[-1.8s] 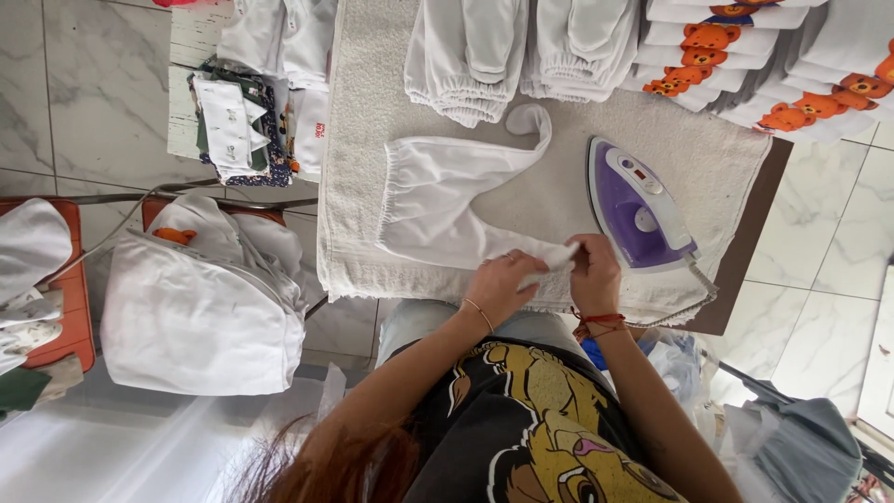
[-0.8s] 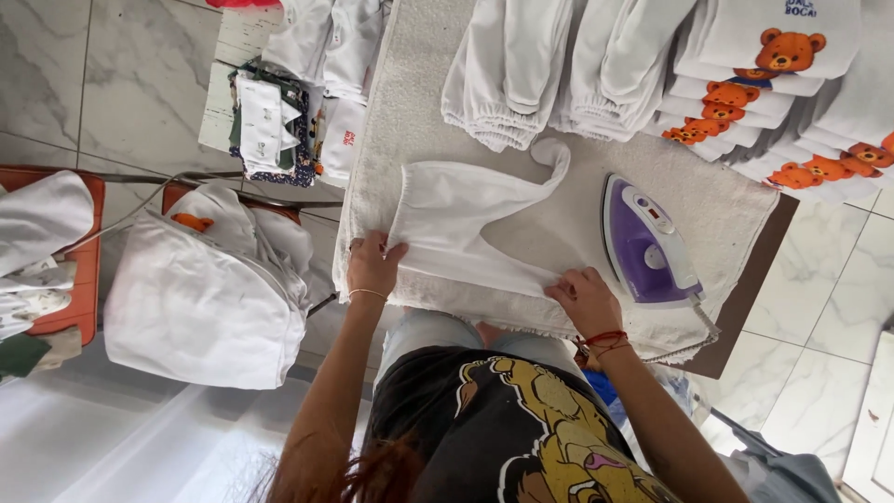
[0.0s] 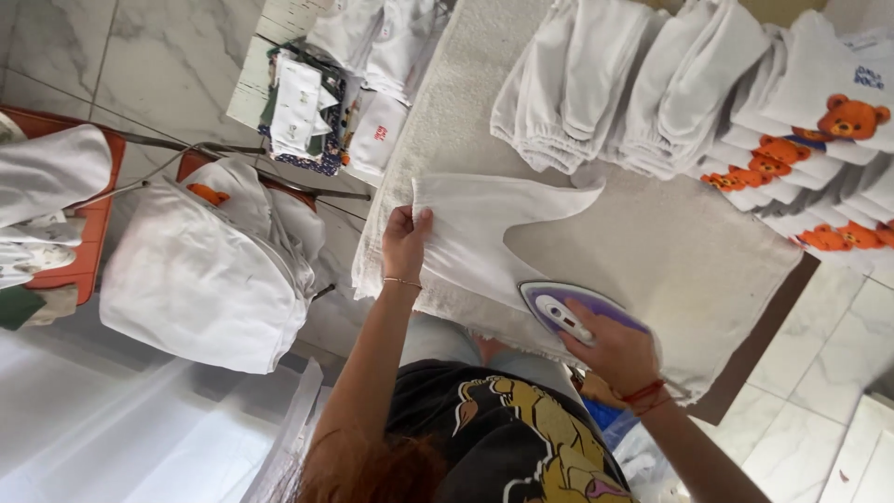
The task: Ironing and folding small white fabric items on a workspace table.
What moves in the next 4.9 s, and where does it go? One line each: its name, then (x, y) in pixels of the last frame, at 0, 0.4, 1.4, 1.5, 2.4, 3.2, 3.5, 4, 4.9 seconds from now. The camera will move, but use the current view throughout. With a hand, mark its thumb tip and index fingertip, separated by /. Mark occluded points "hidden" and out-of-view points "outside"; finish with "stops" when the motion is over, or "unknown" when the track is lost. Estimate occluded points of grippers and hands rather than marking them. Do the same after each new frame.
purple and white iron: (580, 319) (533, 286) (500, 274) (527, 270) (682, 306) (682, 306) (682, 306) (619, 325) (541, 277)
white footed baby pants: (472, 231) (462, 219) (457, 216) (455, 224) (524, 337) (503, 242) (491, 237) (491, 237) (456, 231)
left hand: (426, 212)/(423, 215) (427, 210)/(419, 209) (430, 213)/(416, 208) (430, 209)/(410, 200) (455, 300)/(441, 299) (480, 164)/(463, 160) (530, 215)/(535, 213) (510, 227)/(515, 222) (458, 169)/(442, 175)
right hand: (563, 331)/(565, 307) (513, 298)/(517, 258) (478, 292)/(475, 256) (507, 281)/(520, 243) (586, 347)/(587, 348) (582, 317)/(588, 322) (628, 310)/(635, 309) (605, 330)/(619, 303) (532, 280)/(549, 251)

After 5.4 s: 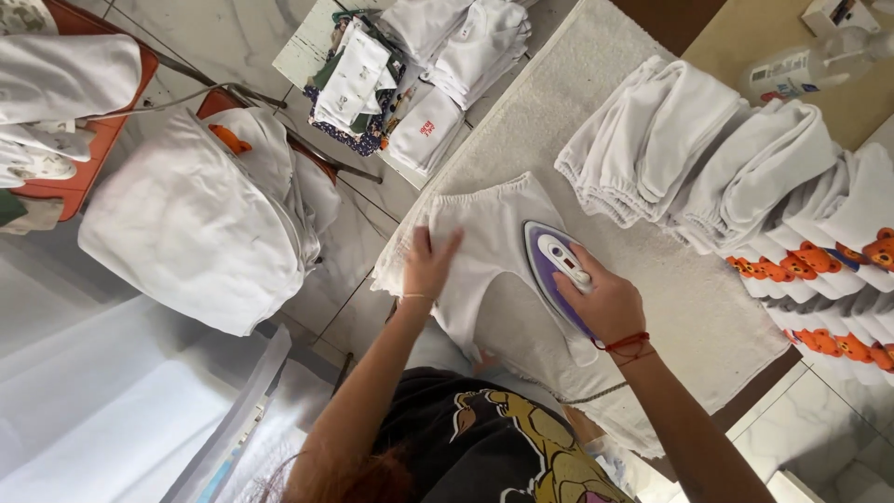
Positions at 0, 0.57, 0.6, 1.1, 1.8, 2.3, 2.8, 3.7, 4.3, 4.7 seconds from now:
purple and white iron: (564, 274) (531, 244) (529, 246) (525, 239) (660, 339) (665, 350) stops
white footed baby pants: (486, 245) (467, 255) (463, 257) (459, 260) (518, 266) (637, 402) (533, 293) (507, 277) (593, 337) (579, 332)
left hand: (461, 232)/(441, 241) (428, 259)/(419, 263) (427, 260)/(418, 263) (417, 263)/(412, 265) (485, 252)/(476, 228) (691, 479)/(702, 434) (489, 243)/(467, 232) (472, 256)/(440, 239) (560, 376)/(561, 366) (519, 324)/(516, 325)
right hand: (556, 279)/(573, 248) (515, 269)/(516, 240) (513, 263)/(516, 233) (511, 254)/(513, 226) (674, 345)/(737, 328) (557, 404)/(570, 370) (598, 360)/(599, 347) (555, 341)/(568, 335) (612, 363)/(611, 357) (608, 364)/(609, 357)

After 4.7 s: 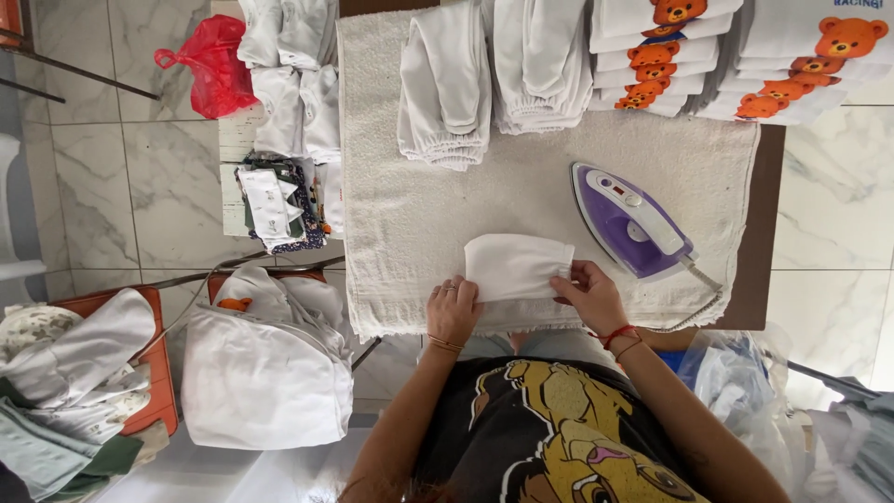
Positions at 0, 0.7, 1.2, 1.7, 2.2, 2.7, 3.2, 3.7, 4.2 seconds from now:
white footed baby pants: (518, 267) (523, 274) (446, 143) (461, 97) (466, 102) stops
white footed baby pants: hidden hidden hidden hidden outside (729, 482) (707, 476) outside outside
left hand: (476, 294)/(471, 297) (501, 293)/(479, 292) (421, 65)/(419, 5) (479, 114)/(465, 62) (559, 160)/(549, 121) (727, 424)/(753, 419) (752, 436)/(748, 437) outside outside
right hand: (550, 276)/(561, 268) (549, 284)/(575, 263) (458, 193)/(460, 157) (492, 159)/(502, 137) (652, 368)/(648, 353) outside outside outside outside

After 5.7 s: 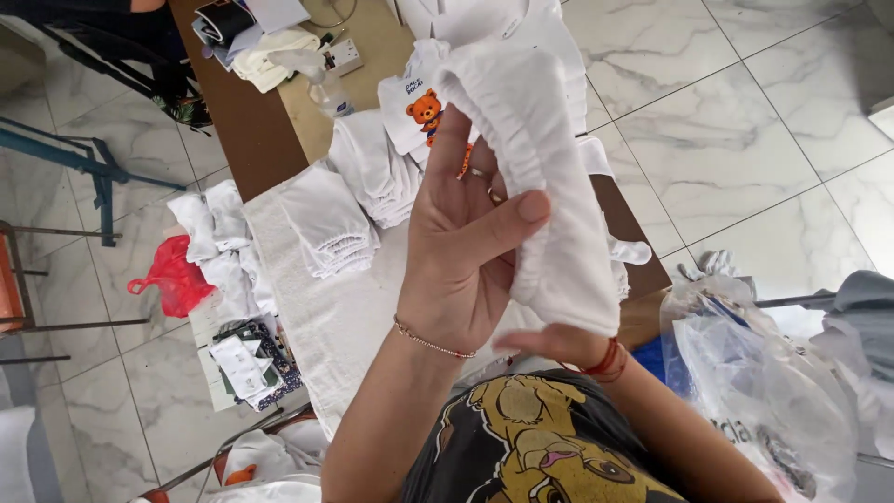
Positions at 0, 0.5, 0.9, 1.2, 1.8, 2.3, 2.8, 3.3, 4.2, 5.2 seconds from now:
white footed baby pants: (545, 182) (383, 275) (392, 329) (381, 335) (363, 323) (359, 313) (353, 299) (389, 328) (392, 315) (391, 319)
left hand: (545, 202)/(486, 83) (322, 293)/(284, 241) (380, 364)/(352, 361) (353, 377)/(332, 375) (316, 340)/(308, 343) (306, 337)/(302, 337) (294, 328)/(292, 311) (365, 379)/(362, 356) (500, 328)/(491, 330) (368, 359)/(347, 363)
right hand: (496, 342)/(529, 235) (548, 268)/(542, 274) (509, 329)/(505, 328) (494, 339)/(490, 328) (474, 312)/(469, 307) (463, 304)/(467, 296) (465, 254)/(472, 256) (509, 322)/(496, 326) (499, 295)/(499, 299) (502, 255)/(509, 222)

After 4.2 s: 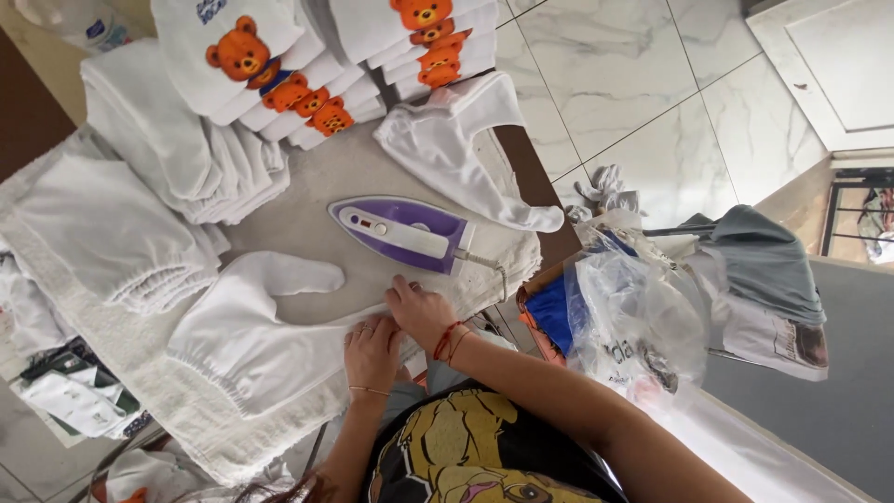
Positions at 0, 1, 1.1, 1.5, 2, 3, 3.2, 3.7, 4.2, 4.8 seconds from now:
purple and white iron: (401, 232) (397, 237) (388, 245) (406, 318) (326, 368) (307, 378) (371, 327) (451, 240) stops
white footed baby pants: (265, 335) (265, 341) (269, 338) (266, 346) (253, 343) (242, 345) (265, 344) (246, 416) outside (263, 352)
left hand: (405, 328)/(395, 331) (243, 399)/(215, 410) (256, 396)/(219, 413) (248, 414)/(233, 414) (235, 419)/(232, 421) (232, 424)/(229, 427) (208, 392)/(198, 391) (165, 459)/(176, 470) outside (212, 362)/(162, 358)
right hand: (399, 296)/(400, 302) (396, 262)/(400, 218) (372, 273)/(370, 226) (392, 350)/(366, 327) (307, 413)/(268, 393) (294, 421)/(258, 404) (356, 360)/(331, 326) (568, 196)/(581, 184) (335, 484)/(338, 458) (403, 285)/(392, 280)

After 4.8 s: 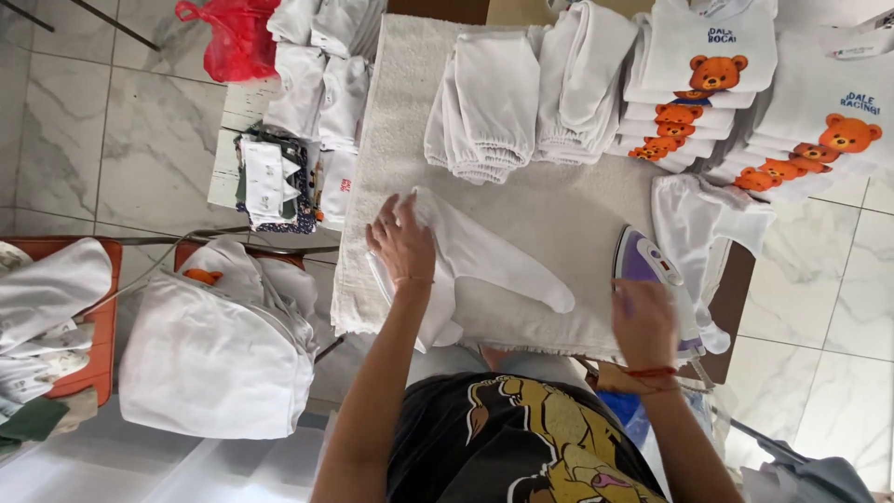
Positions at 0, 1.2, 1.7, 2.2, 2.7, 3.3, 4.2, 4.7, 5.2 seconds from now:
purple and white iron: (657, 286) (573, 303) (483, 258) (453, 252) (432, 252) (462, 239) (628, 264) stops
white footed baby pants: (454, 254) (426, 265) (417, 270) (410, 286) (409, 293) (419, 274) (530, 291) (456, 264) (444, 268)
left hand: (424, 231)/(411, 200) (391, 259)/(363, 259) (358, 272)/(361, 284) (372, 300)/(375, 309) (367, 308)/(371, 315) (378, 277)/(369, 263) (542, 336)/(517, 295) (390, 253)/(373, 247) (383, 262)/(356, 254)
right hand: (616, 291)/(613, 282) (557, 304)/(564, 271) (460, 263)/(467, 229) (443, 273)/(426, 250) (420, 275)/(396, 252) (445, 249)/(443, 212) (494, 334)/(488, 305) (540, 290)/(542, 275) (548, 290)/(546, 278)

